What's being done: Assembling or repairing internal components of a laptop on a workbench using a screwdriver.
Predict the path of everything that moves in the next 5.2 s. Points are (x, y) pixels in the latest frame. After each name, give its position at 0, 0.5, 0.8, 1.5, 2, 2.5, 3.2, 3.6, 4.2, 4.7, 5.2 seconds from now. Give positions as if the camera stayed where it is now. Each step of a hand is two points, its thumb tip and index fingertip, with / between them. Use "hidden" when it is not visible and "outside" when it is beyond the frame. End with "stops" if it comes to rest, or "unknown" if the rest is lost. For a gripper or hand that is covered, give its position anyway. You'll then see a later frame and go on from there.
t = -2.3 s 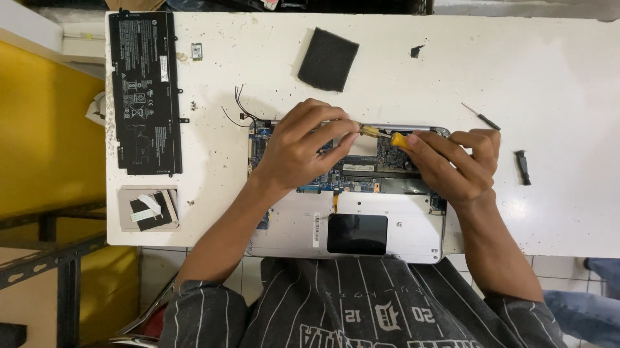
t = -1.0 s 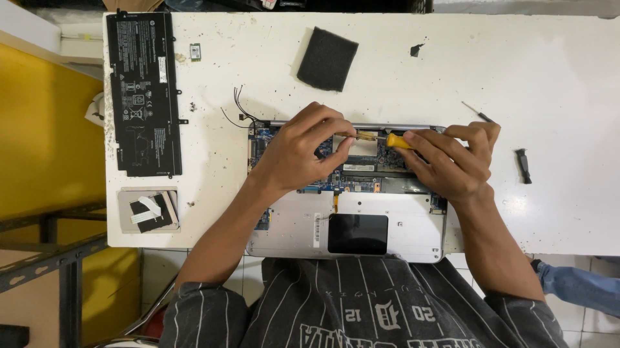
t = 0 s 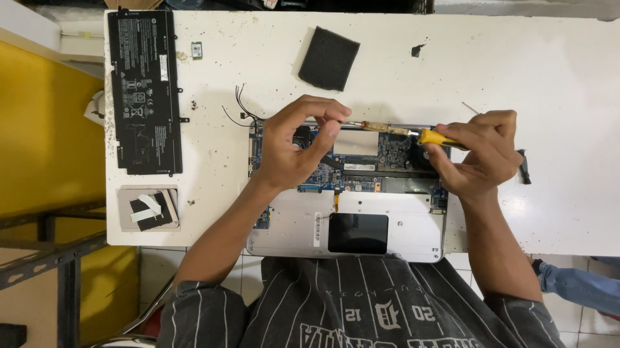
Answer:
yellow and black screwdriver with taped shaft: (428, 136) (425, 137) (420, 135) (421, 127) (445, 167) (463, 179) (431, 183) (412, 183) (387, 183) (387, 188) (373, 187)
left hand: (334, 124)/(342, 119) (338, 123)/(347, 120) (334, 117)/(344, 113) (340, 125)/(341, 117) (375, 169)/(374, 167) (370, 176)/(372, 169) (356, 178)/(364, 182) (350, 178)/(368, 181) (347, 177)/(363, 182) (346, 179)/(356, 183) (348, 180)/(353, 184)
right hand: (426, 141)/(441, 132) (425, 143)/(440, 132) (418, 140)/(434, 131) (448, 122)/(476, 114) (461, 160)/(496, 155) (482, 160)/(533, 168) (442, 165)/(451, 164) (418, 193)/(453, 171) (382, 186)/(424, 194) (395, 192)/(428, 199) (428, 186)/(401, 184)

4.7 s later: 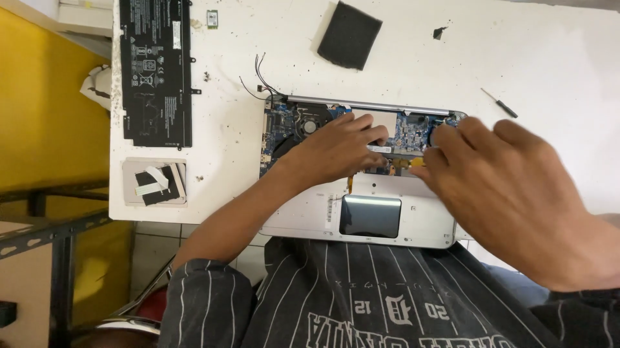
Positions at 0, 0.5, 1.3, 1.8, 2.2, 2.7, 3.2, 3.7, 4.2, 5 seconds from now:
yellow and black screwdriver with taped shaft: (417, 162) (401, 162) (408, 162) (408, 163) (408, 164) (401, 163) (406, 162) stops
left hand: (364, 159)/(374, 164) (366, 160)/(371, 164) (364, 158)/(379, 164) (362, 152)/(375, 160) (359, 153)/(382, 162) (359, 150)/(371, 156) (354, 143)/(366, 148) (359, 141)/(363, 147) (356, 142)/(363, 148) (374, 163)/(377, 144)
right hand: (425, 166)/(459, 174) (459, 161)/(431, 158) (451, 171)/(437, 162) (451, 172)/(435, 177) (449, 166)/(444, 161) (457, 177)/(431, 170) (460, 180)/(426, 149) (461, 169)/(441, 182) (453, 178)/(412, 150) (461, 165)/(437, 164)

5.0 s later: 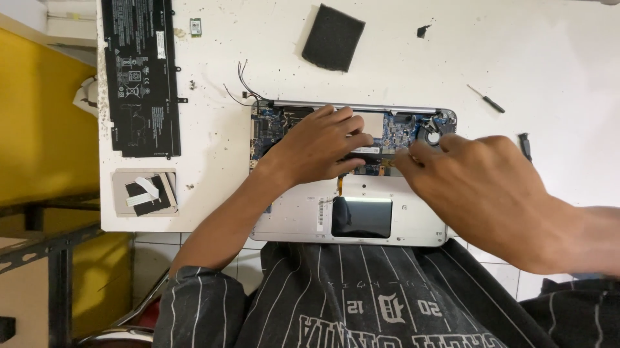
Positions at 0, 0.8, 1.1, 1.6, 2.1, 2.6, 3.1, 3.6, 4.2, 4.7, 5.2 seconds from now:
yellow and black screwdriver with taped shaft: (393, 162) (427, 136) (411, 112) (418, 103) (413, 111) (444, 98) (443, 101) (442, 104) (437, 106) (441, 100) (414, 82)
left hand: (362, 164)/(364, 144) (376, 149)/(388, 127) (369, 124)/(378, 102) (373, 114)/(381, 90) (369, 101)/(378, 99) (347, 84)/(349, 60) (352, 100)/(357, 89) (351, 98)/(352, 93) (357, 104)/(359, 92) (377, 119)/(374, 122) (304, 122)/(307, 106)
right hand: (446, 164)/(423, 163) (441, 147)/(434, 132) (435, 110)/(454, 88) (452, 103)/(476, 95) (439, 121)/(468, 119) (490, 97)/(496, 92) (493, 102)/(500, 96) (491, 109)/(504, 101) (475, 105)/(480, 93) (460, 90)/(503, 63) (423, 65)/(498, 40)

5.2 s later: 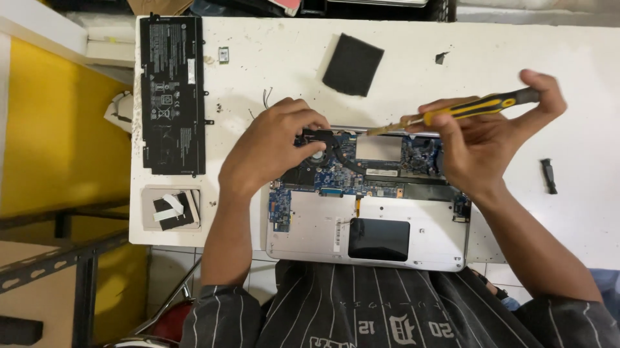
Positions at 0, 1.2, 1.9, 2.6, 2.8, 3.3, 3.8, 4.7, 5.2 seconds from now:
yellow and black screwdriver with taped shaft: (434, 117) (443, 106) (458, 113) (490, 142) (487, 147) (484, 149) (469, 156) stops
left hand: (323, 147)/(326, 132) (360, 158)/(362, 134) (373, 135)/(373, 126) (386, 162)/(373, 140) (390, 161)/(373, 138) (376, 130)/(373, 122) stops
right hand: (442, 101)/(517, 85) (458, 91)/(525, 66) (478, 103)/(550, 83) (515, 139)/(609, 129) (514, 139)/(614, 137) (499, 138)/(601, 157) (487, 160)/(505, 142) (483, 162)/(507, 140) (482, 159)/(575, 171)

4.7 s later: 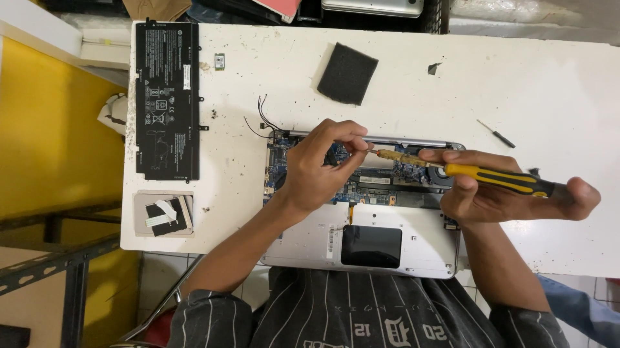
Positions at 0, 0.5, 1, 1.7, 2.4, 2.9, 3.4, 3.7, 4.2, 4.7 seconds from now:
yellow and black screwdriver with taped shaft: (454, 169) (457, 170) (454, 168) (431, 134) (452, 135) (458, 135) (463, 136) (487, 158) (488, 178) (471, 179)
left hand: (367, 144)/(363, 135) (367, 143)/(363, 133) (369, 145)/(364, 135) (370, 161)/(371, 155) (373, 155)/(374, 143) (362, 162)/(365, 148) (370, 154)/(367, 155) (379, 154)/(384, 156) (377, 163)/(381, 162) (369, 155)/(373, 152)
right hand: (470, 175)/(493, 154) (469, 172)/(555, 187) (468, 172)/(477, 152) (444, 121)/(474, 107) (470, 121)/(511, 108) (465, 115)/(539, 107) (476, 118)/(545, 111) (512, 152)/(605, 159) (509, 179)/(603, 192) (484, 179)/(541, 198)

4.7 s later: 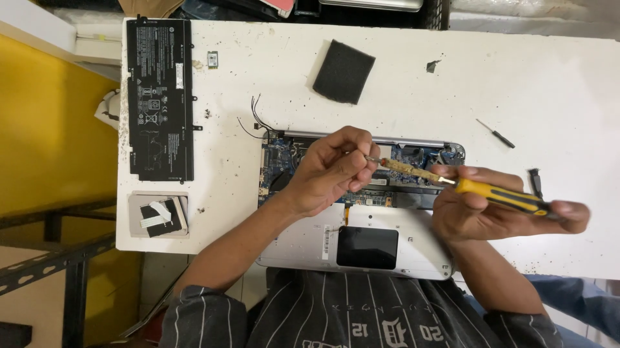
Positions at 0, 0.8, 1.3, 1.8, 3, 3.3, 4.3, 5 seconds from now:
yellow and black screwdriver with taped shaft: (466, 186) (431, 154) (437, 146) (440, 147) (402, 155) (404, 153) (372, 161) (387, 160)
left hand: (362, 159)/(365, 156) (352, 160)/(353, 152) (355, 161)/(368, 157) (354, 156)/(357, 148) (311, 155)/(313, 152) (323, 170)/(324, 151) (311, 168)/(307, 149) (301, 183)/(310, 153)
right hand: (479, 186)/(537, 207) (445, 150)/(479, 147) (448, 141)/(490, 135) (446, 141)/(500, 141) (410, 140)/(468, 144) (412, 141)/(467, 145) (375, 161)/(372, 147) (395, 148)/(439, 141)

